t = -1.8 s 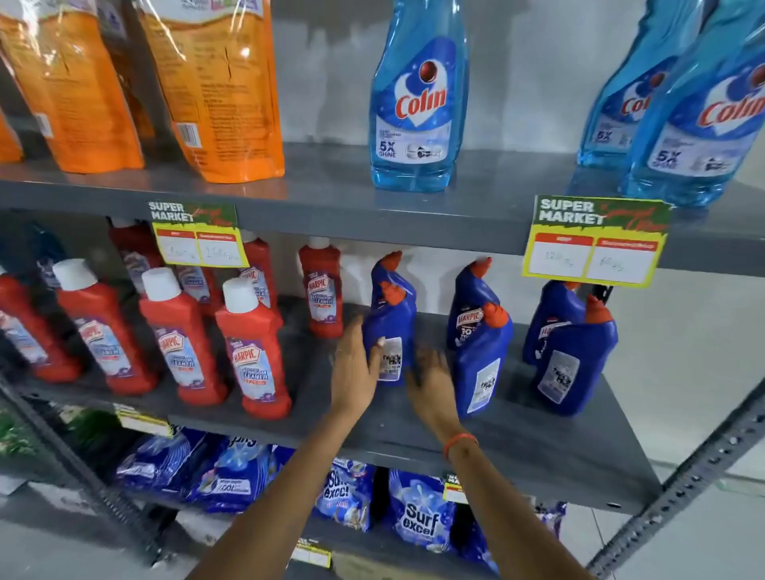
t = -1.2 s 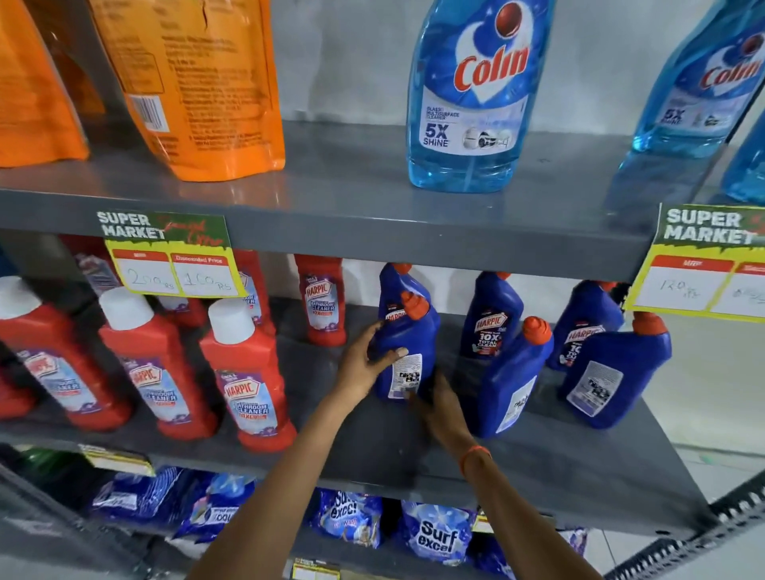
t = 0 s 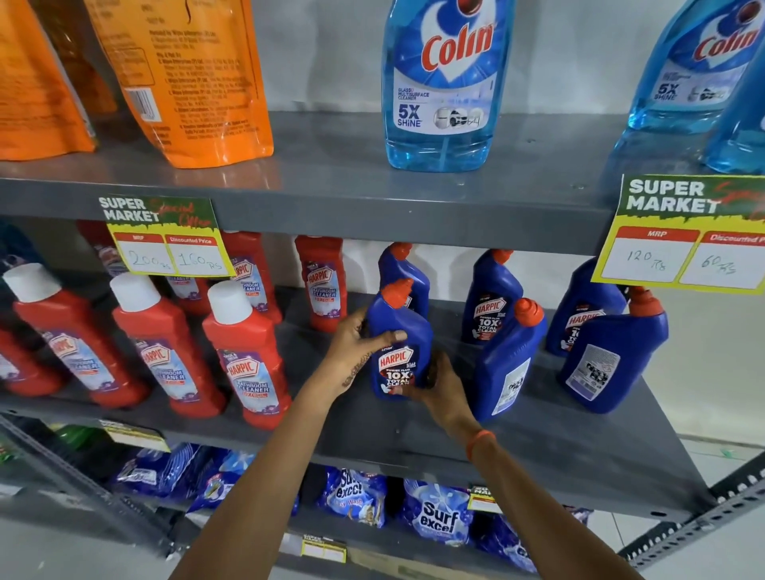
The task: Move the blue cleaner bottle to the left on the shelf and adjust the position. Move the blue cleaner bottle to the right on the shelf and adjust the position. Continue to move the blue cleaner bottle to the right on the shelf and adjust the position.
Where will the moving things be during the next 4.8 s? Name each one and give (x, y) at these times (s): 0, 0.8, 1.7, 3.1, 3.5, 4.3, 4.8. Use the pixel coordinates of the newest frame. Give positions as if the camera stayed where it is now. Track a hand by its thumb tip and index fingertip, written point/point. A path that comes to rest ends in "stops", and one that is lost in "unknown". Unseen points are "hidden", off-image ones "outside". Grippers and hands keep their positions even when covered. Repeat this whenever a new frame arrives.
blue Harpic bottle with red cap: (611, 354) (611, 354) (611, 354) (611, 354) (611, 354) (625, 351) (634, 357)
left hand: (405, 334)/(395, 311) (434, 338)/(373, 276) (528, 335)/(502, 333) (510, 354)/(508, 330) (531, 366)/(487, 309) (634, 351)/(619, 316) (672, 319)/(624, 312)
right hand: (396, 392)/(417, 358) (436, 351)/(467, 316) (475, 406)/(534, 369) (500, 402)/(528, 377) (535, 401)/(569, 378) (610, 397)/(627, 376) (590, 412)/(655, 369)

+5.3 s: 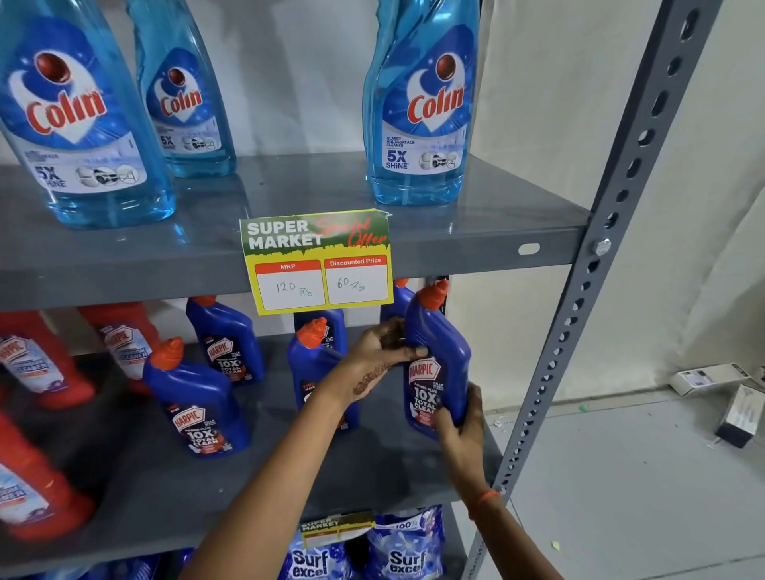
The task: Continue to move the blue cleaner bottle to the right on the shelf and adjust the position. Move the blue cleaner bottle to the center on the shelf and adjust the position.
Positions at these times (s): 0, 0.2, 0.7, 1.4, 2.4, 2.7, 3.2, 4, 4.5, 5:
blue Harpic bottle with red cap: (195, 403) (195, 403) (195, 403) (195, 403) (195, 403) (195, 403) (195, 403) (195, 403) (195, 403) (211, 399)
blue Harpic bottle with red cap: (317, 373) (317, 373) (317, 373) (317, 373) (317, 373) (317, 373) (325, 401) (324, 426) stops
blue Harpic bottle with red cap: (435, 362) (430, 359) (418, 357) (431, 391) (435, 416) stops
left hand: (423, 352)/(424, 328) (426, 354)/(414, 330) (421, 358)/(403, 334) (421, 439)/(409, 416) (381, 448)/(367, 427) (301, 431)/(280, 423) (315, 449)/(305, 427) (316, 485)/(302, 447) (172, 440)/(160, 409) (199, 454)/(195, 432)
right hand: (432, 403)/(451, 379) (435, 383)/(440, 371) (431, 380)/(430, 363) (459, 432)/(446, 415) (401, 476)/(393, 469) (341, 426)/(347, 422) (343, 458)/(355, 425) (340, 483)/(352, 445) (211, 438)/(204, 407) (226, 459)/(242, 425)

